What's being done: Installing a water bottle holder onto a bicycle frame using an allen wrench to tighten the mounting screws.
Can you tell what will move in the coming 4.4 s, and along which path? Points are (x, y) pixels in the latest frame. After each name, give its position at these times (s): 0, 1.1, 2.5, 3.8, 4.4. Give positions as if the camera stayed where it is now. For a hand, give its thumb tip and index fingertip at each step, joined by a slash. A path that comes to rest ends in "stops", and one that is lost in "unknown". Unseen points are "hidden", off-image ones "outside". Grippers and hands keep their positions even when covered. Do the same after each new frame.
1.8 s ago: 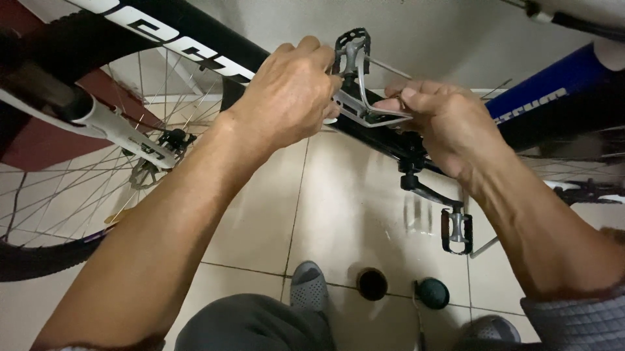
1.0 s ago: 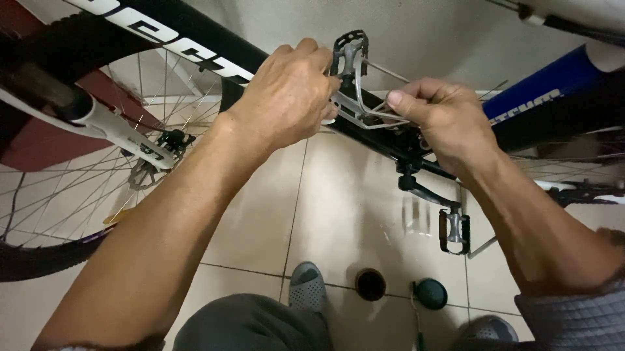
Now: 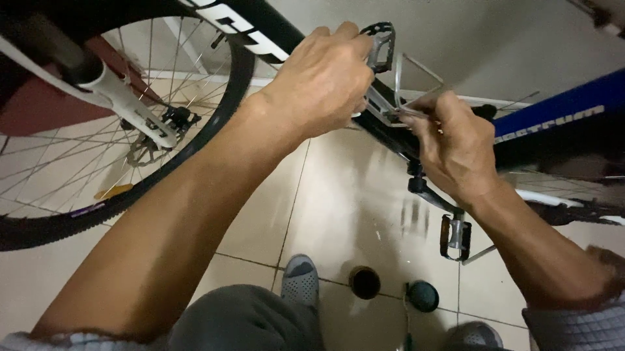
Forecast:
left hand: (362, 102)/(355, 82) (358, 79)/(353, 80) (344, 74)/(348, 87) (349, 76)/(353, 77) (352, 74)/(353, 78)
right hand: (409, 119)/(417, 110) (417, 105)/(419, 95) (433, 124)/(413, 107) (421, 110)/(411, 107) (427, 121)/(409, 106)

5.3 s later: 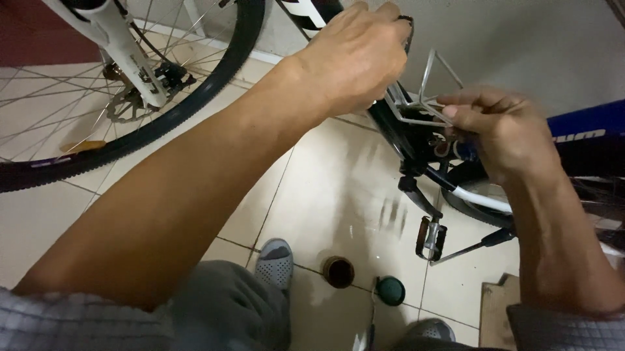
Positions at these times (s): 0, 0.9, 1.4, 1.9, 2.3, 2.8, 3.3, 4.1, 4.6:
silver allen wrench: (431, 101) (431, 100) (432, 103) (430, 103) (433, 101) (445, 102) (436, 101) stops
left hand: (376, 69)/(377, 70) (375, 66)/(376, 68) (375, 67)/(371, 72) (379, 84)/(374, 70) stops
right hand: (445, 112)/(439, 101) (444, 110)/(433, 102) (443, 105)/(434, 110) (449, 115)/(435, 107) (450, 115)/(436, 105) (465, 110)/(455, 99) (452, 108)/(444, 107) (449, 105)/(441, 101) (451, 103)/(441, 99)

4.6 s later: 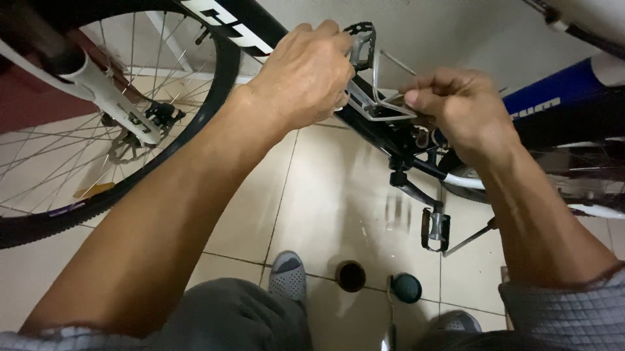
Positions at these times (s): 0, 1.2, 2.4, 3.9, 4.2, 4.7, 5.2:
right hand: (409, 97)/(399, 95) (408, 101)/(392, 100) (403, 95)/(396, 87) (412, 103)/(405, 92) (405, 99)/(404, 96) (406, 86)/(411, 102) (412, 98)/(403, 87)

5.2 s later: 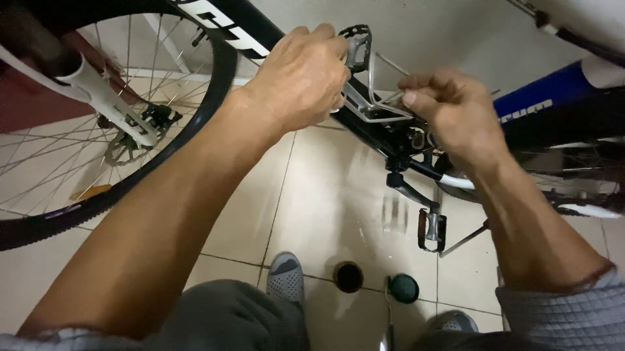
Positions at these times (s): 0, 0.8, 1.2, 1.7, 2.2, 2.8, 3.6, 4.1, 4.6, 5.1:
right hand: (408, 99)/(399, 88) (405, 100)/(420, 121) (401, 98)/(398, 94) (400, 106)/(393, 96) (401, 101)/(398, 103) (406, 96)/(397, 86) (404, 104)/(391, 97) (401, 106)/(396, 94) (403, 104)/(397, 91) (399, 105)/(401, 96)

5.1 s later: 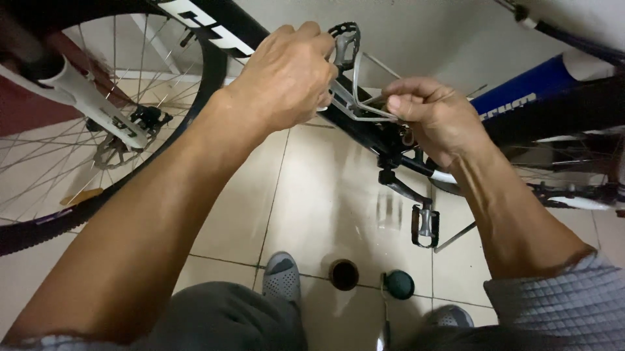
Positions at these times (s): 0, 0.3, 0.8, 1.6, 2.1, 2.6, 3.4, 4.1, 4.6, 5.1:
right hand: (387, 102)/(389, 94) (379, 98)/(384, 100) (390, 83)/(391, 71) (391, 99)/(391, 106) (388, 95)/(379, 85) (378, 102)/(373, 92) (396, 98)/(379, 83) (378, 87)/(379, 97) (387, 91)/(383, 87) (376, 93)/(374, 92)

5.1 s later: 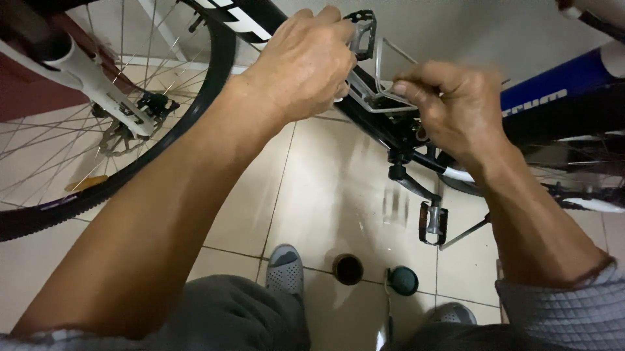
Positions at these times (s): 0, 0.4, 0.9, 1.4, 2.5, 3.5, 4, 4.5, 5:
left hand: (341, 79)/(337, 71) (344, 81)/(336, 73) (343, 85)/(334, 73) (343, 82)/(336, 71) (339, 81)/(330, 71) (343, 84)/(338, 73) (342, 79)/(335, 74) (385, 89)/(375, 88) (383, 86)/(386, 99)
right hand: (396, 87)/(394, 85) (401, 94)/(393, 85) (403, 83)/(401, 86) (407, 92)/(409, 76) (414, 99)/(403, 86) (411, 100)/(401, 99) (406, 100)/(396, 94) (408, 92)/(415, 109) (414, 78)/(410, 112)

